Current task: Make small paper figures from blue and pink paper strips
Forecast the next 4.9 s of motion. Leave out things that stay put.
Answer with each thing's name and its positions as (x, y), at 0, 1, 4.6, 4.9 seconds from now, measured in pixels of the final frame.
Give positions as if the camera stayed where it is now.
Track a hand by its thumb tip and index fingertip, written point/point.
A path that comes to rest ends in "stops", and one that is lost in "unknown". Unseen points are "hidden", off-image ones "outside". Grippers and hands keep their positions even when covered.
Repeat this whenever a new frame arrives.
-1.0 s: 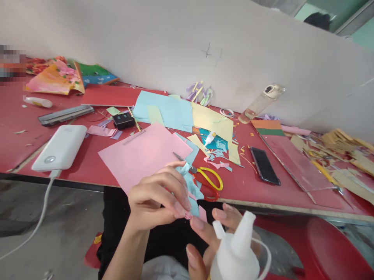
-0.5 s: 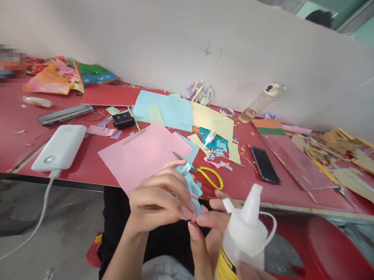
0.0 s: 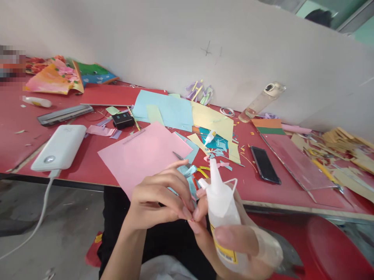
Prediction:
white glue bottle with yellow label: (226, 226) (235, 229) hidden (241, 199)
blue and pink paper figure: (191, 187) (191, 188) (197, 204) (198, 205)
left hand: (192, 219)/(184, 220) (193, 217)/(186, 220) (195, 232)/(180, 236) (199, 237)/(181, 238)
right hand: (191, 218)/(195, 239) (196, 214)/(208, 221) unknown

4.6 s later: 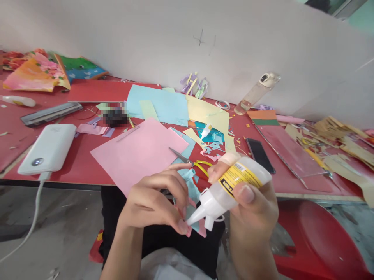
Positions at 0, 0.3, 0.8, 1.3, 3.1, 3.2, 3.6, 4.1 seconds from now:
white glue bottle with yellow label: hidden (235, 191) (230, 187) (216, 182) (275, 229) (269, 228) (250, 203) (238, 211)
blue and pink paper figure: (192, 198) (193, 200) (193, 200) (192, 202) (191, 205) (193, 206) (194, 201) (182, 174)
left hand: (190, 227)/(175, 231) (194, 231)/(177, 233) (192, 226)/(177, 235) (192, 229)/(180, 239) (192, 228)/(176, 237) (192, 229)/(179, 240) (192, 220)/(182, 228) (184, 188)/(188, 195)

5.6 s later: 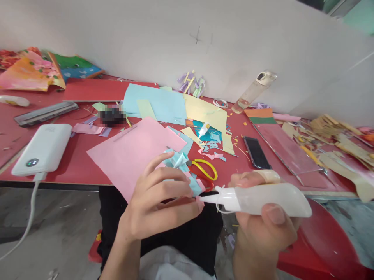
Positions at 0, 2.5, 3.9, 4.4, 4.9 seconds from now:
white glue bottle with yellow label: (263, 201) hidden (235, 226) hidden hidden
blue and pink paper figure: (186, 175) (187, 177) (184, 175) (182, 176) (182, 232)
left hand: (192, 192)/(199, 206) (195, 195)/(200, 212) (193, 202)/(193, 214) (188, 201)/(186, 204) (186, 219)/(175, 221)

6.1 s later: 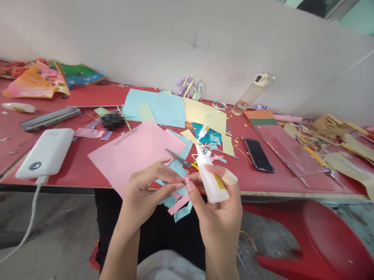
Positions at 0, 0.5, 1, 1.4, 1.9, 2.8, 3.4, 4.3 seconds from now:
white glue bottle with yellow label: (212, 177) (214, 171) (213, 167) (206, 170) (209, 175) (209, 175) (223, 165) hidden
blue and pink paper figure: (179, 201) (179, 193) (179, 194) (174, 208) (175, 215) (174, 215) (171, 195) (169, 181)
left hand: (180, 182)/(180, 188) (180, 173)/(181, 177) (181, 173)/(182, 175) (184, 182)/(174, 183) (187, 189)/(175, 189) (188, 190)/(175, 190) (176, 172)/(169, 175) (170, 162)/(166, 165)
right hand: (190, 181)/(205, 169) (191, 174)/(207, 162) (191, 173)/(206, 159) (186, 185)/(201, 163) (187, 193)/(205, 170) (189, 192)/(203, 169) (218, 165)/(214, 156) (207, 157)/(204, 158)

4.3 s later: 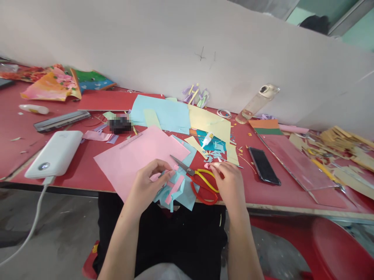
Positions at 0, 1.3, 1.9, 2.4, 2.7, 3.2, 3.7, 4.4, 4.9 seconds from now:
blue and pink paper figure: (173, 189) (162, 185) (171, 192) (176, 199) (176, 201) stops
left hand: (175, 170)/(171, 172) (164, 165)/(159, 170) (173, 171)/(169, 175) (180, 179)/(176, 183) (180, 182)/(178, 186) (180, 186)/(178, 188) (180, 185)/(178, 189) (180, 186)/(179, 190) (180, 183)/(179, 182)
right hand: (211, 165)/(208, 166) (187, 145)/(184, 146) (188, 166)/(187, 167) (186, 173)/(185, 173) (188, 174)/(187, 175) (190, 176)/(187, 177) (189, 177)/(188, 179) (186, 177)/(184, 179) (184, 178)/(181, 178)

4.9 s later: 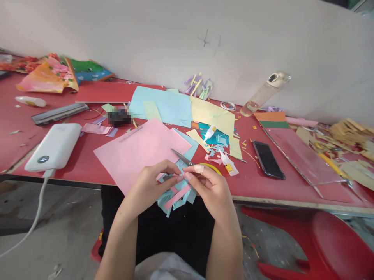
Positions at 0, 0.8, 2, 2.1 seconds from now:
left hand: (181, 177)/(180, 176) (183, 171)/(183, 173) (184, 167)/(183, 174) (185, 167)/(184, 174)

